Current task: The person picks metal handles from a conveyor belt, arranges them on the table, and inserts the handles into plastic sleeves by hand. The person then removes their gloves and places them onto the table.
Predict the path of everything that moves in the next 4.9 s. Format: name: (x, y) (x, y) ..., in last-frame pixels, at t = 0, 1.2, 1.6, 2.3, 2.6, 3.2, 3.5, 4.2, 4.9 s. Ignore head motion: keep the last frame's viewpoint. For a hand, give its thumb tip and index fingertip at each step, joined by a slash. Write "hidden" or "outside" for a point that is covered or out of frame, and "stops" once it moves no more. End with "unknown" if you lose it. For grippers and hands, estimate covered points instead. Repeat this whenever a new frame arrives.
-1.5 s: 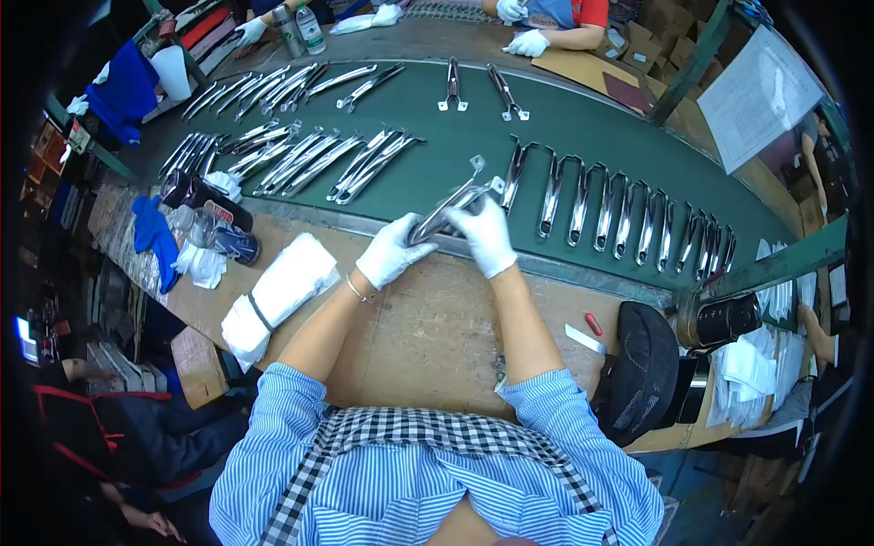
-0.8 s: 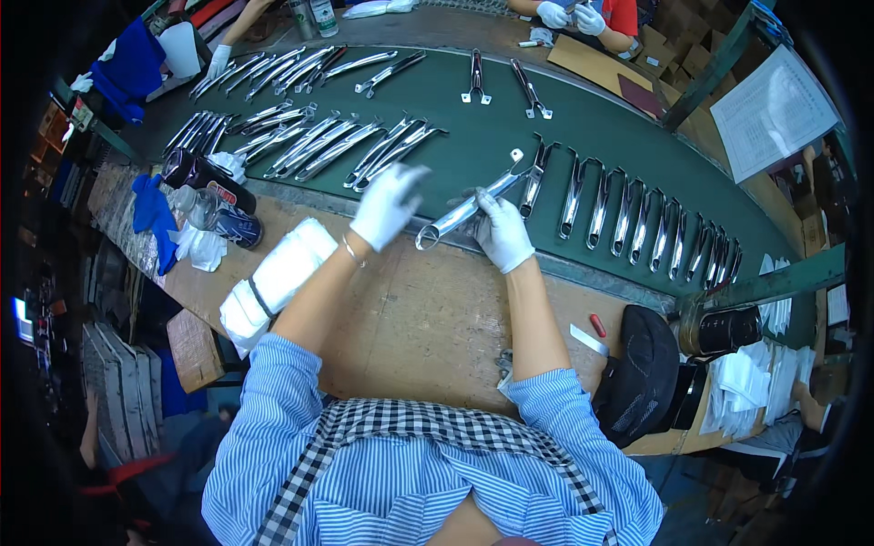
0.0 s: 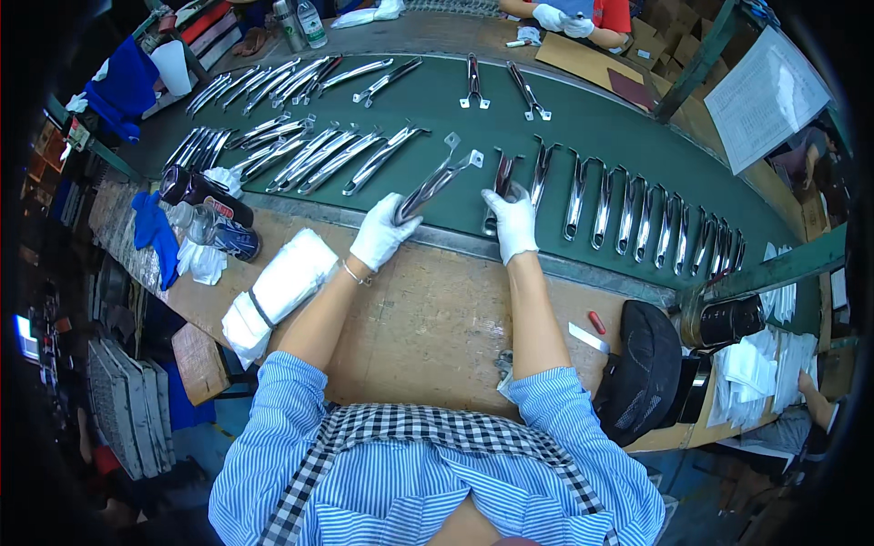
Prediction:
chrome metal handle: (500, 188) (543, 184) stops
chrome metal handle: (434, 184) (465, 210) (473, 203) (518, 175) stops
chrome metal handle: (382, 160) (382, 160) (410, 155) (451, 193) (461, 213) (441, 212) (450, 210) (485, 159) (491, 166)
chrome metal handle: (341, 161) (341, 161) (341, 161) (341, 161) (341, 161) (341, 161) (377, 156) (377, 166) (429, 197)
left hand: (423, 218)/(409, 211) (433, 239)/(442, 198) (403, 182)/(393, 161) (430, 225)/(421, 208) (438, 249)/(429, 232) (418, 239)/(423, 201) (373, 181)/(365, 162) (384, 206)/(370, 195) (416, 244)/(411, 236)
right hand: (487, 187)/(505, 185) (478, 187)/(462, 193) (478, 189)/(460, 195) (448, 200)/(470, 174) (484, 183)/(477, 191) (474, 184)/(458, 193) (463, 197)/(450, 209) (461, 178)/(498, 162) (466, 164)/(457, 175)

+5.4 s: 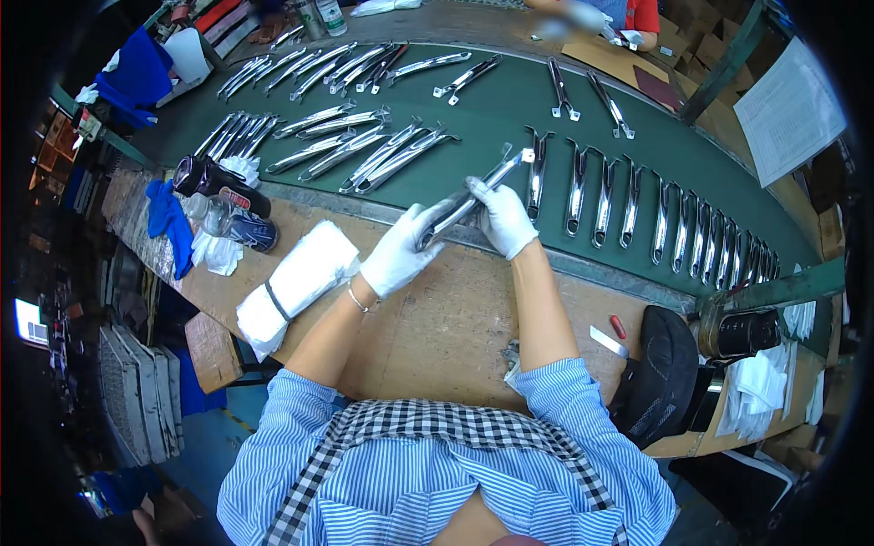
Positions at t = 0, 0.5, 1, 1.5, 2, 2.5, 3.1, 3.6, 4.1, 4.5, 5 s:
chrome metal handle: (474, 201) (481, 173) (490, 156) (489, 156) (506, 151) (522, 170) stops
chrome metal handle: (403, 161) (403, 161) (403, 161) (403, 161) (426, 151) (448, 154) (451, 172) (445, 182) (431, 189) (448, 180) (483, 170)
chrome metal handle: (382, 157) (382, 157) (382, 157) (382, 157) (382, 157) (382, 157) (382, 157) (382, 157) (382, 157) (410, 153) (411, 156)
left hand: (437, 242)/(443, 199) (481, 239)/(501, 209) (641, 491)/(700, 442) (636, 475)/(742, 425) (421, 168)/(409, 152) (437, 187)/(423, 174) (441, 204)/(426, 199) (427, 217)/(415, 211) (416, 225)/(417, 189) (404, 184)/(404, 158) (408, 196)/(399, 178)
right hand: (473, 174)/(464, 185) (475, 169)/(465, 194) (475, 172)/(515, 155) (472, 175)/(506, 152) (475, 174)/(506, 153) (462, 172)/(483, 156) (447, 176)/(450, 164) (465, 160)/(459, 166) (468, 156)/(457, 169) (461, 162)/(447, 167) (467, 160)/(497, 165)

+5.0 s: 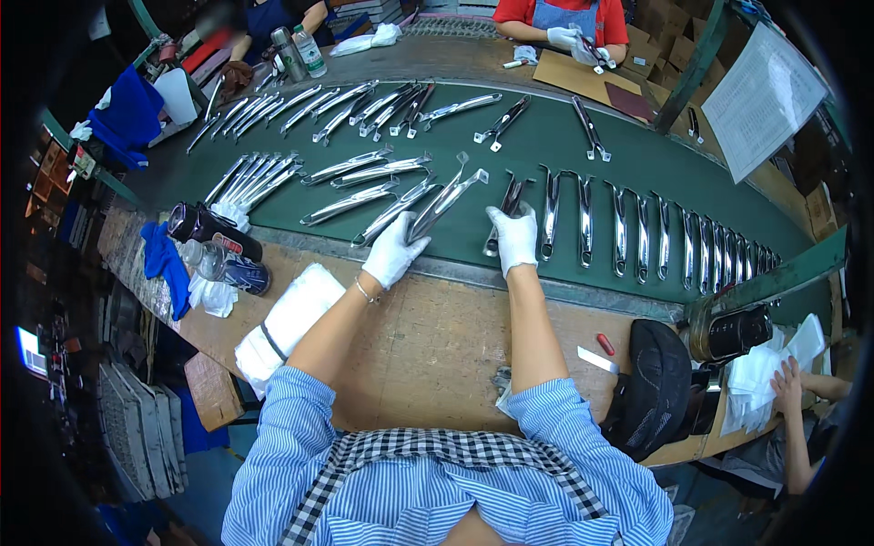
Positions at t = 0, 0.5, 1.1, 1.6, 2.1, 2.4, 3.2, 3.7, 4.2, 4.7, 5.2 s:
chrome metal handle: (442, 203) (444, 218) (442, 226) (458, 223) (478, 201) stops
chrome metal handle: (395, 210) (395, 210) (395, 210) (404, 204) (402, 214) (403, 224) (402, 229) (436, 210) (430, 196) stops
chrome metal handle: (347, 203) (347, 203) (347, 203) (347, 203) (347, 203) (347, 203) (360, 200) (363, 205) (360, 206) (376, 222) (384, 215)
chrome metal handle: (378, 172) (378, 172) (378, 172) (378, 172) (378, 172) (378, 172) (378, 172) (378, 172) (378, 172) (378, 172) (396, 172)
left hand: (429, 240)/(418, 221) (430, 259)/(424, 242) (415, 253)/(417, 217) (402, 239)/(388, 222) (398, 251)/(388, 236) (403, 262)/(395, 245) (351, 222)/(350, 195) (350, 234)/(344, 214) (356, 238)/(347, 223) (361, 250)/(360, 222) (385, 188)/(387, 168)
right hand: (488, 203)/(514, 205) (439, 218)/(444, 203) (457, 202)/(447, 212) (454, 202)/(472, 210) (409, 221)/(421, 202) (405, 223)/(410, 211) (422, 196)/(406, 210) (423, 202)/(460, 194) (390, 216)/(408, 195) (420, 190)/(411, 200) (405, 195)/(391, 199)

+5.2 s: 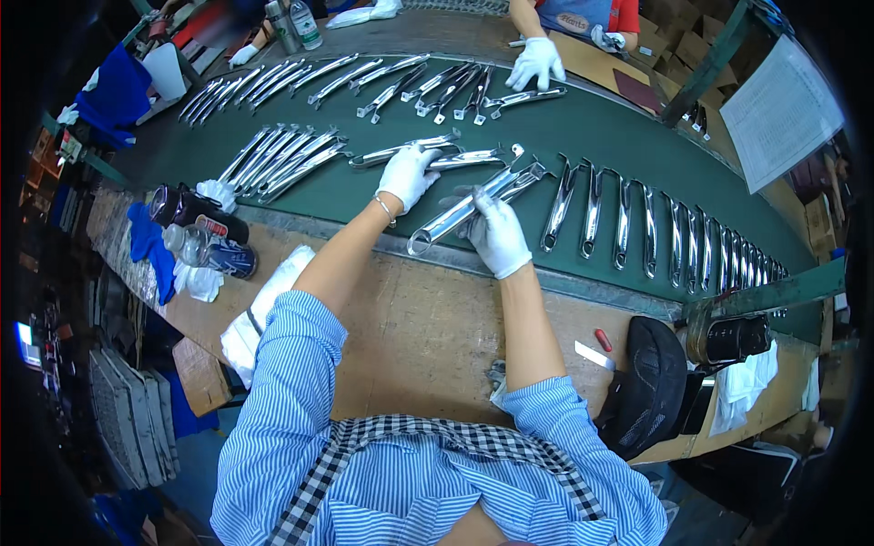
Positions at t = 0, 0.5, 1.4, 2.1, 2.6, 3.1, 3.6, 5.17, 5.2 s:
chrome metal handle: (464, 209) (473, 203) (481, 189) stops
chrome metal handle: (457, 160) (424, 165) (435, 210) (416, 206) (437, 198) (427, 209) (414, 191) (424, 200) (417, 203)
chrome metal handle: (396, 153) (396, 153) (396, 153) (396, 153) (420, 148) (386, 158) (346, 210) (357, 221) (353, 224)
left hand: (439, 174)/(442, 153) (411, 201)/(400, 187) (416, 256)/(409, 236) (388, 246)/(388, 219) (397, 167)/(400, 142) (378, 194)/(367, 176) (349, 256)/(346, 237) (364, 270)/(357, 250) (365, 269)/(357, 253)
right hand: (483, 189)/(460, 190) (464, 188)/(473, 196) (452, 184)/(448, 192) (427, 190)/(434, 189) (455, 177)/(437, 181) (441, 173)/(427, 195) (403, 173)/(412, 188) (399, 194)/(424, 189) (399, 196)/(418, 194)

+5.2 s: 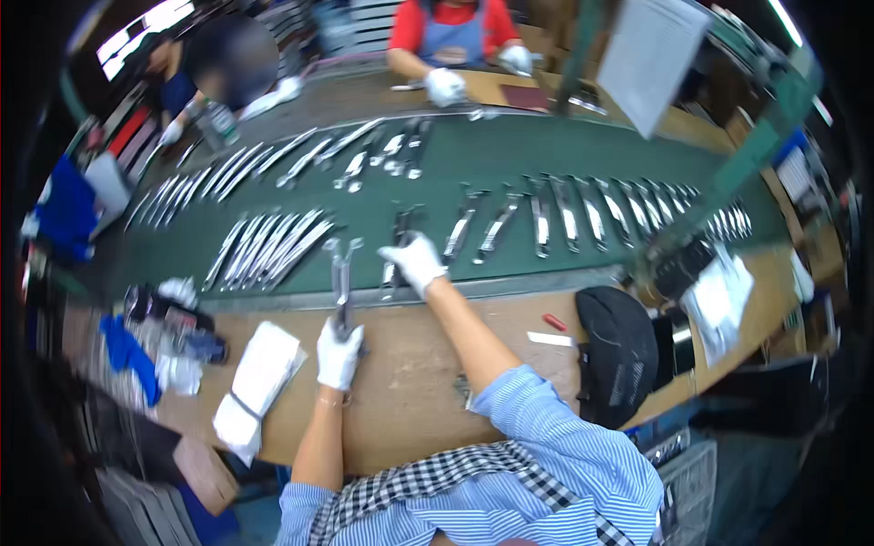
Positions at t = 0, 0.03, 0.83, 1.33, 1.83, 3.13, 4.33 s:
chrome metal handle: (567, 216) (567, 216) (567, 216) (565, 199) (574, 211) (411, 382) (411, 382)
chrome metal handle: (539, 218) (539, 218) (539, 218) (539, 218) (543, 223) (343, 409) (343, 409)
chrome metal handle: (459, 228) (459, 228) (459, 228) (459, 228) (469, 218) (307, 381) (301, 403)
chrome metal handle: (395, 253) (387, 257) (365, 383) (283, 393) stops
chrome metal handle: (341, 287) (338, 291) (310, 305) (435, 223) (484, 217) (333, 366) (352, 365)
left hand: (359, 330)/(346, 315) (360, 330)/(346, 318) (340, 331)/(329, 333) (435, 260)/(418, 251) (479, 252)/(466, 238) (353, 383)/(333, 381) (382, 384)/(361, 379)
right hand: (372, 253)/(391, 242) (374, 253)/(388, 248) (364, 370)/(370, 371) (542, 206)/(565, 195) (544, 215)/(558, 216) (434, 361)/(447, 334) (407, 377)/(421, 338)

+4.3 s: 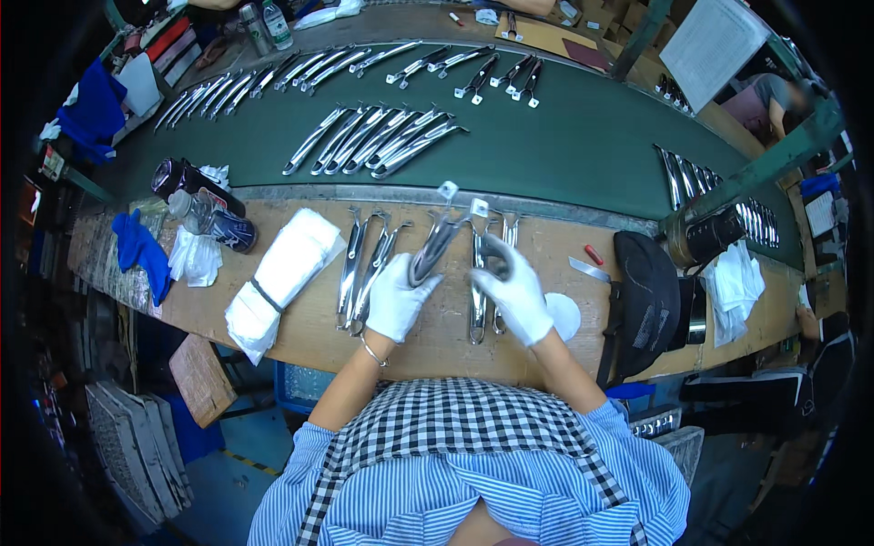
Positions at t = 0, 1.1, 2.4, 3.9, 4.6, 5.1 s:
chrome metal handle: (438, 243) (456, 292) stops
chrome metal handle: (415, 147) (444, 147) (500, 218) (496, 305) stops
chrome metal handle: (396, 142) (396, 142) (396, 142) (470, 181) (442, 245) (399, 297)
chrome metal handle: (377, 141) (377, 141) (377, 141) (377, 141) (452, 133) (472, 144)
left hand: (443, 280)/(421, 273) (438, 169)/(421, 155) (469, 261)/(468, 238) (445, 218)/(442, 200) (449, 156)/(441, 140) (451, 184)/(441, 165)
right hand: (478, 273)/(494, 239) (471, 310)/(452, 294) (485, 228)/(485, 217) (502, 241)/(499, 219) (448, 260)/(442, 234) (411, 293)/(397, 281)

